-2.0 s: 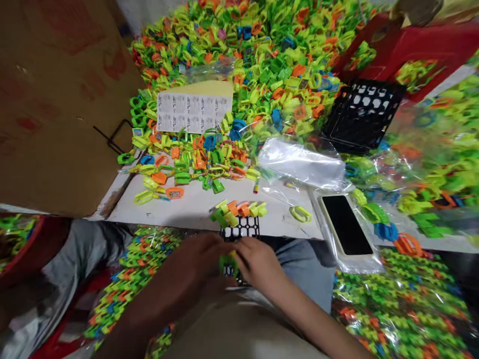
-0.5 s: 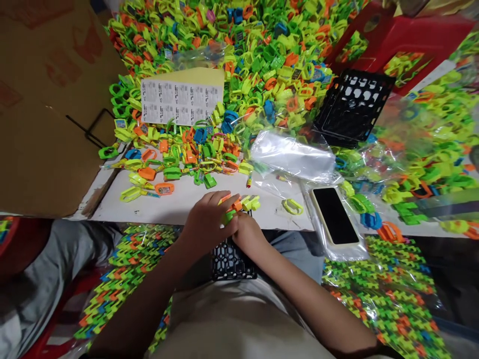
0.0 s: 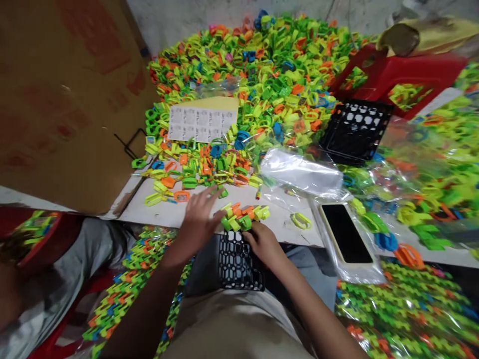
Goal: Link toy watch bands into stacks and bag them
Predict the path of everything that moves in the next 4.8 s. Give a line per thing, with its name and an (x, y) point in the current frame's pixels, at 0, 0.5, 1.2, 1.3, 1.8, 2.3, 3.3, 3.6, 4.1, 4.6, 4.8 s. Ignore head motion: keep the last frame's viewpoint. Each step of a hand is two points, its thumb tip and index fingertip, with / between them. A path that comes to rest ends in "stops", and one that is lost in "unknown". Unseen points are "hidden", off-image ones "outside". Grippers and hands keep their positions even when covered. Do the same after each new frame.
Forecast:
orange toy watch: (182, 196) (188, 205) (269, 229) (270, 234) (259, 226) (259, 224) (251, 219) (255, 215) (254, 217) (254, 223) (254, 223)
left hand: (222, 208)/(222, 189) (186, 213)/(185, 210) (240, 219)/(237, 213) (241, 219)/(238, 213) (243, 217)/(237, 200) (258, 229)/(257, 204) (256, 221)/(257, 202) (260, 217)/(260, 199) (259, 219)/(260, 201) (260, 225)/(260, 204) (257, 225)/(260, 204)
right hand: (246, 232)/(242, 230) (240, 257)/(233, 249) (252, 230)/(251, 226) (251, 229)/(249, 229) (254, 231)/(248, 227) (254, 231)/(247, 227) (250, 227)/(245, 227) (253, 225)/(247, 225) (250, 226)/(245, 223) (257, 221)/(257, 208) (252, 218)/(251, 216)

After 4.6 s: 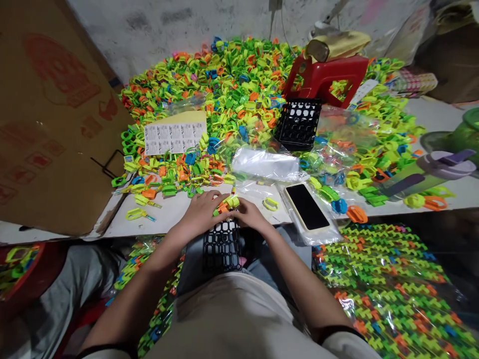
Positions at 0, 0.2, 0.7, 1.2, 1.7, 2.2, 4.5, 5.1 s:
yellow toy watch with candy stick: (135, 213) (135, 213) (135, 213) (137, 217) (142, 221) (167, 208) hidden hidden
yellow toy watch with picture face: hidden hidden hidden hidden hidden hidden (132, 228) (143, 193)
left hand: (229, 212)/(229, 196) (228, 213)/(229, 196) (230, 213)/(228, 195) (136, 220)/(133, 212) (149, 221)/(147, 215) (139, 198)/(137, 198) unknown
right hand: (231, 212)/(231, 202) (227, 211)/(227, 210) (229, 212)/(227, 212) (242, 231)/(240, 229) (202, 260)/(194, 263) (206, 266)/(201, 274) (149, 221)/(143, 206) (152, 194)/(150, 187)

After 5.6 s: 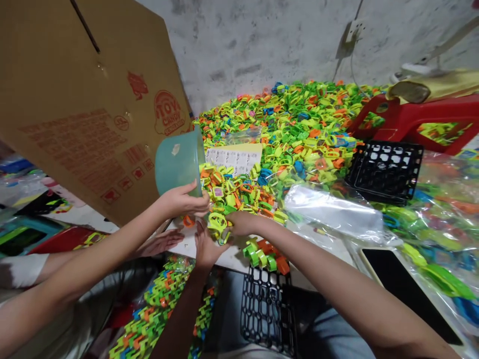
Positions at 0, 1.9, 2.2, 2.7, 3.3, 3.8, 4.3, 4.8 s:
yellow toy watch with picture face: (217, 221) hidden hidden (369, 282) (315, 274) (312, 272) (300, 268) (289, 266)
small heap of toy watches: (232, 197) (217, 202) (214, 204) (223, 203) stops
right hand: (225, 232)/(223, 227) (227, 223)/(229, 214) (230, 211)/(236, 205) (318, 282)/(313, 298) (292, 273)/(288, 271) (289, 268)/(289, 265) (292, 274)/(286, 270) (290, 275)/(283, 271)

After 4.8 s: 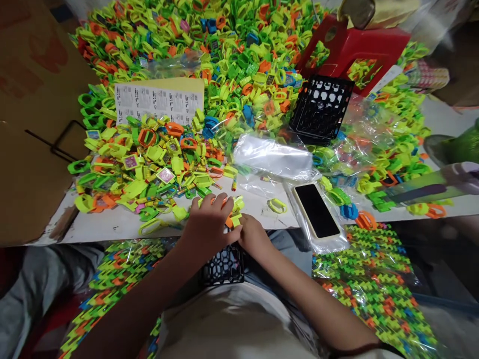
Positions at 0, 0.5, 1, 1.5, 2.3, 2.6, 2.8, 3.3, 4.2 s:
black plastic grid rack holding toy watches: (224, 254) (224, 252) (224, 252) (226, 253) (226, 251) (224, 248) (224, 248) (222, 240) (228, 235)
lime toy watch with picture face: (150, 226) (150, 226) (150, 226) (150, 226) (150, 226) (150, 226) (150, 226) (150, 226) (163, 238)
left hand: (236, 224)/(231, 201) (241, 216)/(237, 194) (241, 221)/(238, 197) (238, 220)/(245, 197) (210, 231)/(204, 204) (200, 237)/(193, 211) (195, 237)/(186, 226) (208, 220)/(204, 227) (166, 241)/(167, 234)
right hand: (237, 227)/(231, 226) (235, 222)/(231, 224) (241, 212)/(236, 192) (237, 212)/(232, 211) (239, 218)/(239, 214) (249, 218)/(250, 215) (247, 238)/(243, 236) (225, 244)/(220, 228) (176, 240)/(173, 238)

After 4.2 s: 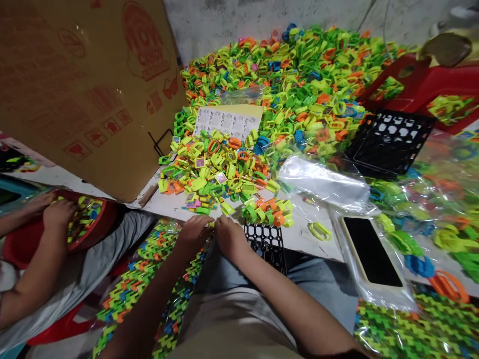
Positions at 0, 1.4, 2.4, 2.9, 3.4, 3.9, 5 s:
lime toy watch with picture face: (210, 225) (307, 232) (260, 245) (249, 245) (251, 247) (253, 247) (254, 239)
left hand: (214, 228)/(214, 223) (253, 221)/(255, 210) (252, 221)/(252, 211) (250, 227)/(249, 222) (248, 222)/(251, 222) (248, 218)/(251, 225) (254, 248)/(250, 235)
right hand: (222, 230)/(218, 228) (303, 240)/(318, 256) (260, 243)/(250, 238) (256, 240)/(253, 237) (255, 241)/(250, 237) (255, 241)/(250, 237) (252, 243)/(247, 243)

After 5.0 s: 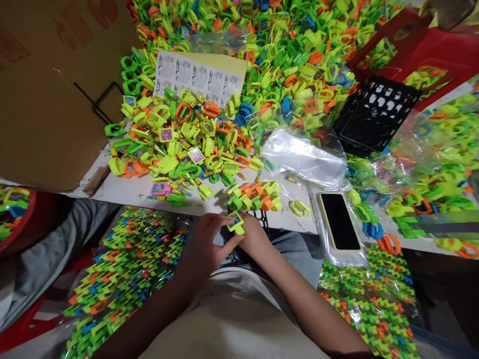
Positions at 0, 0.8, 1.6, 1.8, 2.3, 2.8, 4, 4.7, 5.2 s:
black plastic grid rack holding toy watches: (245, 223) (245, 228) (246, 209) (248, 209) (244, 211) (241, 211) (255, 209) (250, 209) (248, 208)
lime toy watch with picture face: (236, 223) (232, 210) hidden hidden hidden hidden hidden hidden hidden
green toy watch: (176, 199) (176, 199) (176, 199) (176, 199) (176, 199) (176, 199) (202, 214) (268, 202) (268, 202)
left hand: (236, 236)/(231, 224) (231, 225)/(224, 214) (229, 203)/(231, 201) (229, 203)/(232, 200) (227, 202)/(228, 203) (220, 209)/(219, 198) (182, 228)/(178, 234) (241, 198)/(242, 188) (234, 188)/(226, 184)
right hand: (233, 228)/(228, 229) (252, 243)/(250, 227) (256, 242)/(248, 229) (255, 241)/(247, 227) (236, 203)/(225, 193) (242, 200)/(240, 185) (217, 251)/(213, 237) (255, 204)/(255, 197) (248, 201)/(250, 199)

